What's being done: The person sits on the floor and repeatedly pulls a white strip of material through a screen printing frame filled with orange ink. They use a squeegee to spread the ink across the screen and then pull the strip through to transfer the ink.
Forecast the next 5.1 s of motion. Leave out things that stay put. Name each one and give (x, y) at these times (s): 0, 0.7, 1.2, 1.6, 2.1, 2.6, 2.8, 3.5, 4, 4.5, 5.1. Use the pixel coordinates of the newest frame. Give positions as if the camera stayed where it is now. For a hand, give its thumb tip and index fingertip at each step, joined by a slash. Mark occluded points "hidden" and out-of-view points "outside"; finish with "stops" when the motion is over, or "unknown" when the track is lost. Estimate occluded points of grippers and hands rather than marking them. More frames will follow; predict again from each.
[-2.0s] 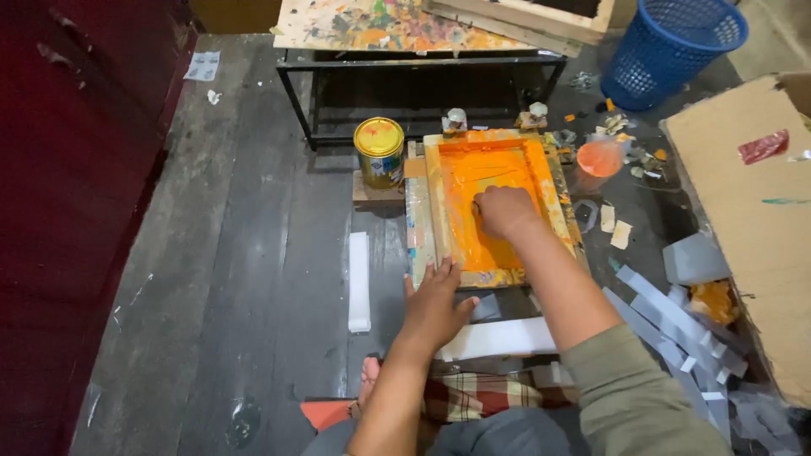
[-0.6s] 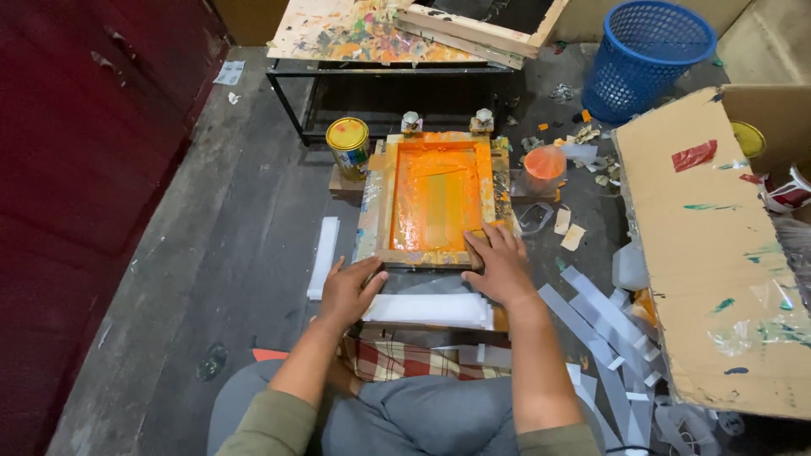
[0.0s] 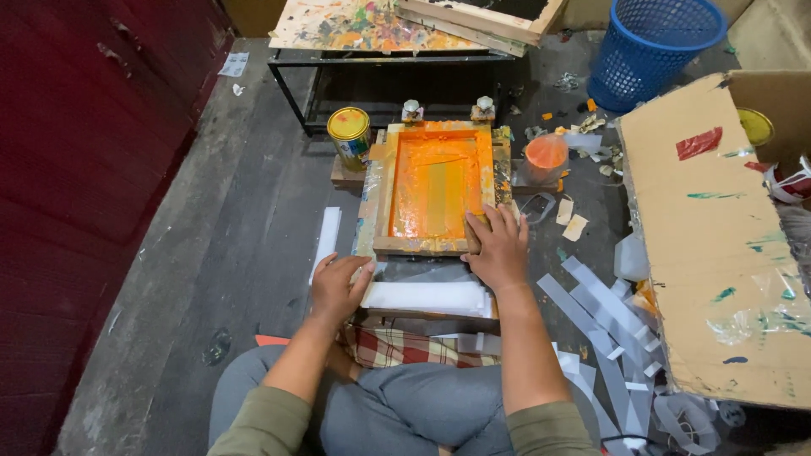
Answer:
wooden screen printing frame: (438, 190) (436, 168) (438, 169) (434, 177) (434, 188) (428, 184) stops
wooden squeegee: (479, 229) (490, 192) (492, 194) (488, 209) (482, 228) stops
translucent white strip: hidden (431, 237) (431, 240) (392, 267) (397, 260) (416, 276) (411, 273) (415, 264) (382, 251) (347, 271) (393, 254)
left hand: (372, 267)/(370, 260) (436, 260)/(438, 250) (423, 258)/(423, 257) (357, 280)/(365, 272) (348, 268)/(349, 264) (375, 277)/(378, 275) (380, 282)/(383, 278) (363, 258)/(371, 262) (329, 245)/(336, 250) (378, 269)/(384, 258) (346, 248)/(341, 238)
right hand: (464, 258)/(468, 216) (467, 221)/(491, 192) (467, 223)/(491, 193) (466, 233)/(482, 201) (465, 256)/(465, 220) (368, 283)/(374, 288) (378, 281)/(380, 288) (422, 261)/(416, 260) (436, 255)/(431, 252) (402, 277)/(400, 262) (449, 256)/(447, 246)

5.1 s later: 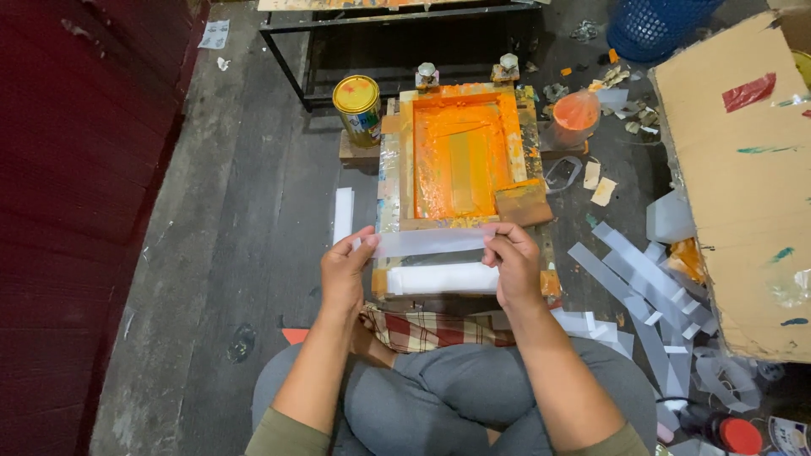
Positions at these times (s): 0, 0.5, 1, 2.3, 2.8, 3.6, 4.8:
translucent white strip: (427, 241) (439, 234) (439, 232) (488, 252) (481, 257) (446, 241) (405, 243)
left hand: (377, 238)/(368, 227) (376, 246)/(380, 237) (374, 257)/(371, 221) (410, 294)/(421, 237) (459, 326)/(449, 251) (384, 262)/(375, 230) (334, 240)/(336, 217)
right hand: (488, 238)/(485, 227) (505, 233)/(499, 227) (517, 235)/(500, 226) (481, 245)/(463, 213) (455, 254)/(444, 222) (479, 239)/(469, 213) (441, 260)/(444, 237)

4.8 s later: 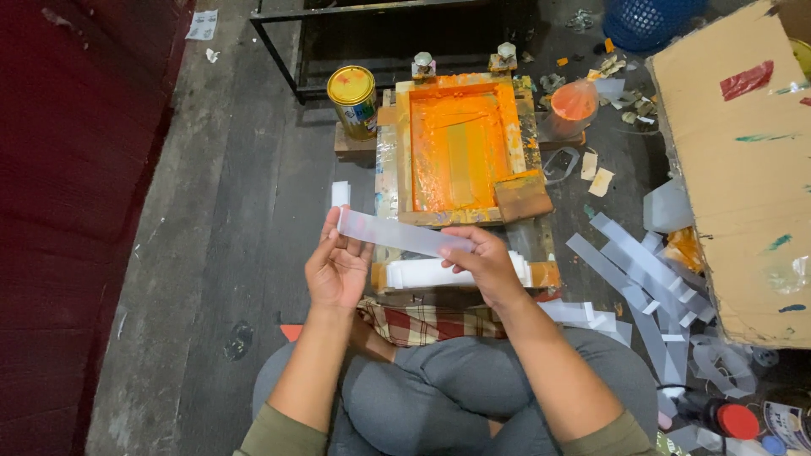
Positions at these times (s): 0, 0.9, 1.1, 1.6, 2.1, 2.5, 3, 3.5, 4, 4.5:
translucent white strip: (405, 236) (374, 252) (382, 251) (392, 238) (410, 220) (373, 203) (359, 209) (361, 225) (346, 214) (339, 218)
left hand: (334, 234)/(334, 210) (418, 252)/(420, 227) (428, 254)/(426, 237) (408, 250)/(401, 236) (350, 246)/(344, 237) (328, 254)/(320, 245) (333, 259)/(338, 249) (334, 265)/(334, 260) (337, 243)/(311, 224) (353, 239)/(320, 199)
right hand: (443, 252)/(445, 229) (433, 257)/(437, 247) (426, 261)/(428, 251) (445, 254)/(446, 246) (460, 249)/(463, 237) (385, 195)/(381, 180) (329, 176)/(320, 171) (337, 190)/(335, 184) (315, 232)/(307, 199) (499, 283)/(505, 235)

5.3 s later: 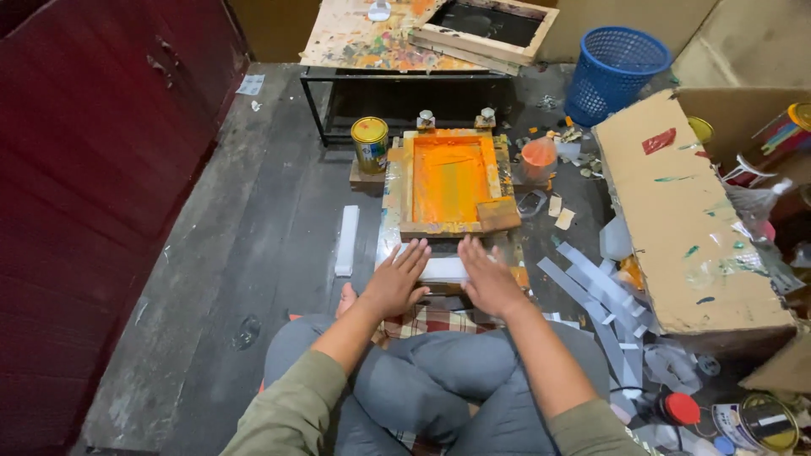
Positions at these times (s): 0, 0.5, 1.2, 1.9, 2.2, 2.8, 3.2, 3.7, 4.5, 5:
translucent white strip: (442, 267) (442, 267) (432, 266) (438, 253) (440, 252) (453, 214) (460, 221) (472, 237) (411, 217) (406, 215)
left hand: (431, 288)/(431, 251) (400, 280)/(409, 258) (396, 277)/(408, 254) (396, 251)/(402, 244) (392, 249)/(398, 242) (396, 211)/(393, 206) (407, 219)/(405, 214) (430, 234)/(425, 224) (365, 210)/(357, 202) (361, 204)/(358, 200)
right hand: (463, 283)/(458, 245) (467, 282)/(455, 261) (462, 275)/(456, 260) (477, 259)/(474, 250) (481, 255)/(483, 247) (510, 207)/(500, 202) (441, 224)/(438, 235) (436, 228)/(430, 226) (449, 219)/(446, 211) (456, 220)/(451, 213)

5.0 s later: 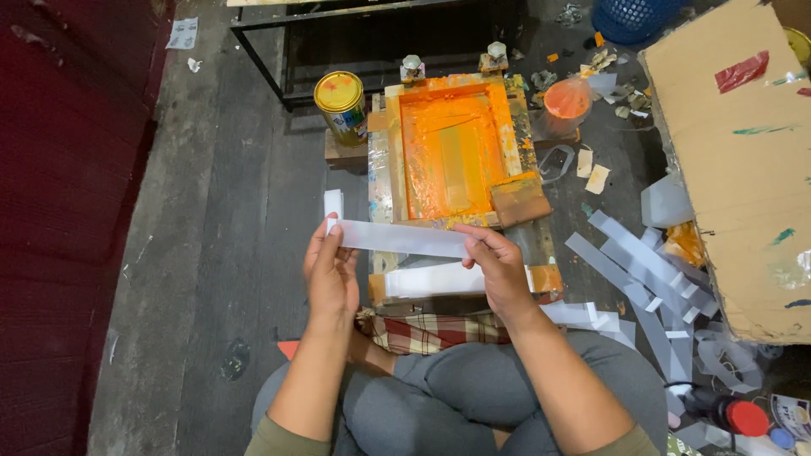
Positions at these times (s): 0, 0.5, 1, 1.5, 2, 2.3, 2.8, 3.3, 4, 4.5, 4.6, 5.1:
translucent white strip: (399, 238) (386, 254) (385, 263) (410, 245) (398, 233) (413, 240) (421, 227) (426, 228) (437, 232) (446, 231) (455, 236) (492, 252)
left hand: (337, 229)/(334, 218) (423, 257)/(416, 233) (432, 257)/(426, 243) (398, 244)/(393, 234) (367, 233)/(364, 225) (381, 240)/(377, 230) (356, 233)/(353, 226) (346, 241)/(349, 235) (376, 236)/(366, 227) (383, 237)/(372, 228) (390, 240)/(380, 230) (421, 262)/(420, 240)
right hand: (469, 238)/(460, 224) (456, 248)/(448, 234) (448, 255)/(440, 242) (471, 238)/(467, 224) (491, 225)/(487, 209) (469, 237)/(467, 230) (475, 233)/(480, 224) (490, 229)/(487, 231) (481, 233)/(501, 205) (479, 238)/(485, 211) (473, 242)/(476, 215) (451, 255)/(447, 236)

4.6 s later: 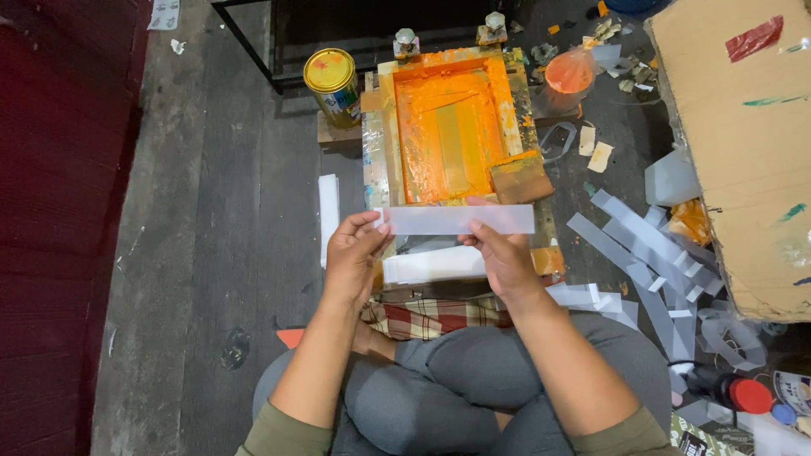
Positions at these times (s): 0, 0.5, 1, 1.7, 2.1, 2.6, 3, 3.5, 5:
translucent white strip: (455, 219) (493, 236) (503, 237) (454, 240) (423, 231) (394, 227) (391, 222) (376, 247) (407, 220)
left hand: (387, 226)/(377, 215) (420, 248)/(419, 224) (426, 249)/(428, 237) (391, 228)/(376, 235) (362, 217)/(348, 222) (333, 214)/(314, 212) (360, 216)/(367, 202) (434, 259)/(423, 247) (356, 214)/(352, 210)
right hand: (473, 225)/(476, 197) (451, 240)/(447, 220) (445, 243)/(439, 228) (447, 239)/(441, 226) (462, 227)/(459, 214) (463, 225)/(460, 214) (467, 224)/(463, 212) (438, 249)/(439, 232) (457, 232)/(457, 228)

